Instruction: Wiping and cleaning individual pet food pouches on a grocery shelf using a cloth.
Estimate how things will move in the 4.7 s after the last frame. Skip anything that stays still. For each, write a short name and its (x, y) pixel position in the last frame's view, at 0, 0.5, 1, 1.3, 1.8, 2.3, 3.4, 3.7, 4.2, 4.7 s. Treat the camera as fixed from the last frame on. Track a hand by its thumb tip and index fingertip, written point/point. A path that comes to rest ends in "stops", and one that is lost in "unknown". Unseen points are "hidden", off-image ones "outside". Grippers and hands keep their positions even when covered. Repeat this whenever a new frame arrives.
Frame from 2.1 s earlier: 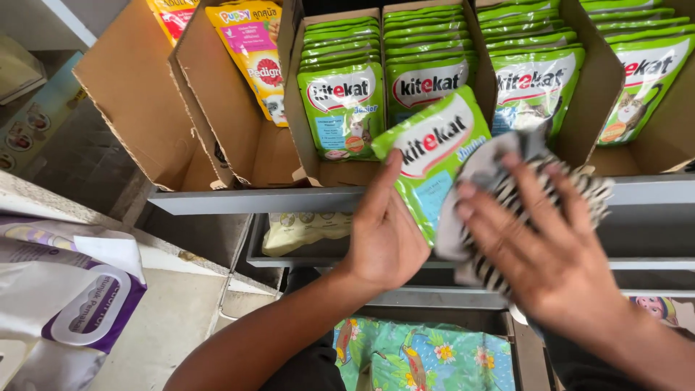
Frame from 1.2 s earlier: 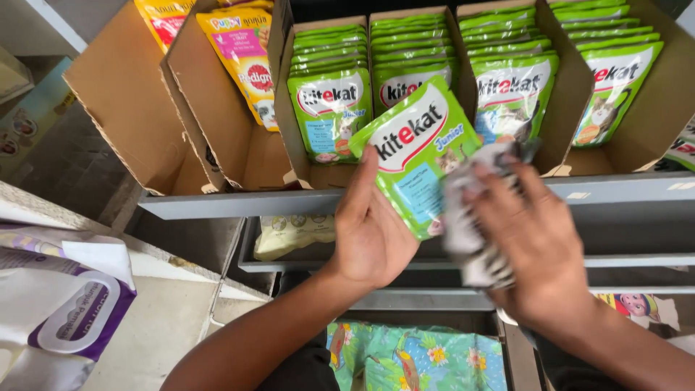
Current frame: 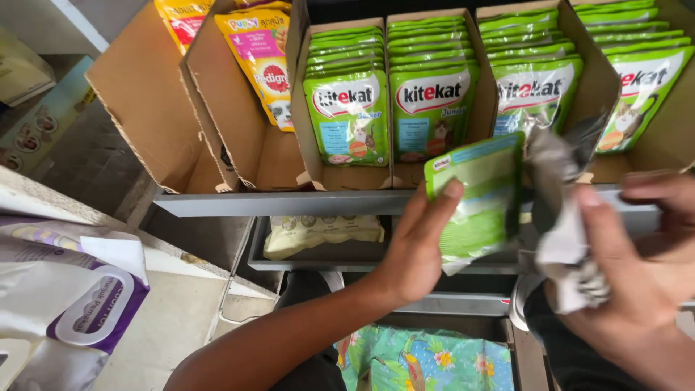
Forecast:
green Kitekat Junior pouch: (478, 201) (468, 189) (459, 178) (459, 180) (459, 204) (471, 175) (468, 185) (465, 182) (461, 174) (429, 161)
black and white striped cloth: (565, 217) (508, 211) (529, 210) (520, 214) (525, 200) (503, 229) (512, 212) (509, 210) (497, 232) (497, 232)
left hand: (453, 189)/(482, 175) (420, 189)/(481, 177) (419, 186)/(491, 172) (417, 188)/(485, 174) (413, 184)/(494, 166) (427, 191)/(484, 179) (423, 190)/(474, 166) (420, 187)/(471, 162) (428, 199)/(459, 183) (382, 167)/(423, 143)
right hand: (547, 239)/(575, 181) (472, 276)/(456, 193) (477, 273)/(475, 188) (478, 280)/(474, 189) (488, 284)/(483, 179) (472, 293)/(458, 207) (492, 284)/(476, 195) (482, 279)/(478, 194) (477, 286)/(452, 208) (482, 288)/(460, 213)

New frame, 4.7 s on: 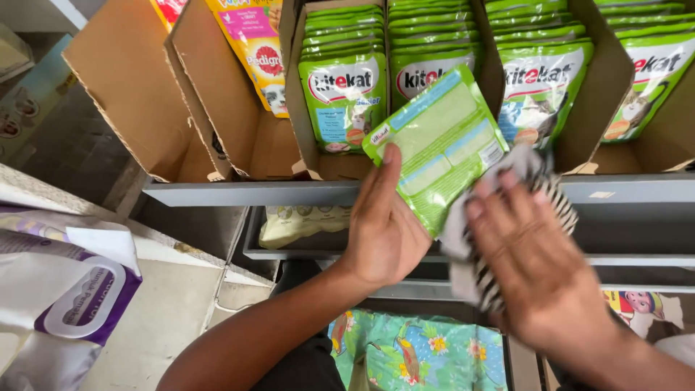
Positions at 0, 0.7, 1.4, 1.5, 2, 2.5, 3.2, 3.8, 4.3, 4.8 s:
green Kitekat Junior pouch: (440, 149) (441, 146) (429, 149) (440, 156) (435, 153) (484, 173) (477, 179) (471, 183) (449, 152) (432, 155)
black and white striped cloth: (508, 223) (475, 258) (621, 193) (553, 206) (511, 215) (517, 225) (523, 217) (533, 205) (498, 232) (518, 212)
left hand: (390, 154)/(433, 130) (381, 154)/(419, 129) (375, 153)/(420, 126) (388, 156)/(430, 131) (388, 152)/(432, 129) (442, 177)/(486, 158) (428, 182)/(506, 177) (453, 195)/(510, 176) (408, 159)/(442, 138) (391, 154)/(429, 129)
right hand: (490, 280)/(470, 203) (479, 283)/(458, 222) (585, 246)/(651, 156) (517, 252)/(527, 183) (503, 265)/(497, 185) (504, 258)/(498, 223) (464, 277)/(479, 192) (482, 265)/(491, 179) (475, 289)/(446, 223) (503, 276)/(478, 197)

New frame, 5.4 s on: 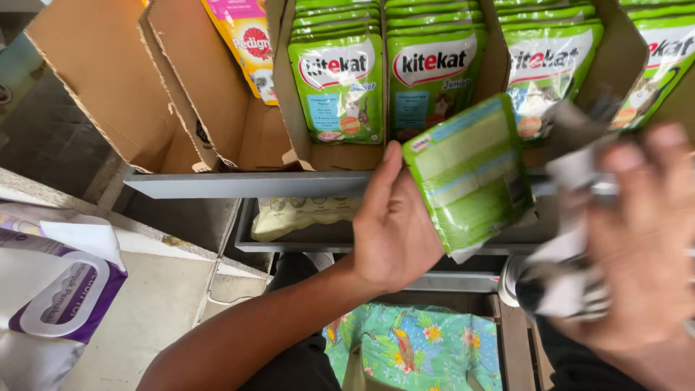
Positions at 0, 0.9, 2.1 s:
green Kitekat Junior pouch: (470, 176) (459, 167) (453, 145)
black and white striped cloth: (581, 217) (515, 198) (593, 187)
left hand: (392, 150)/(474, 128) (401, 155)/(501, 171) (400, 145)/(432, 126)
right hand: (534, 269)/(560, 184) (467, 264)/(475, 174) (574, 188)/(593, 143)

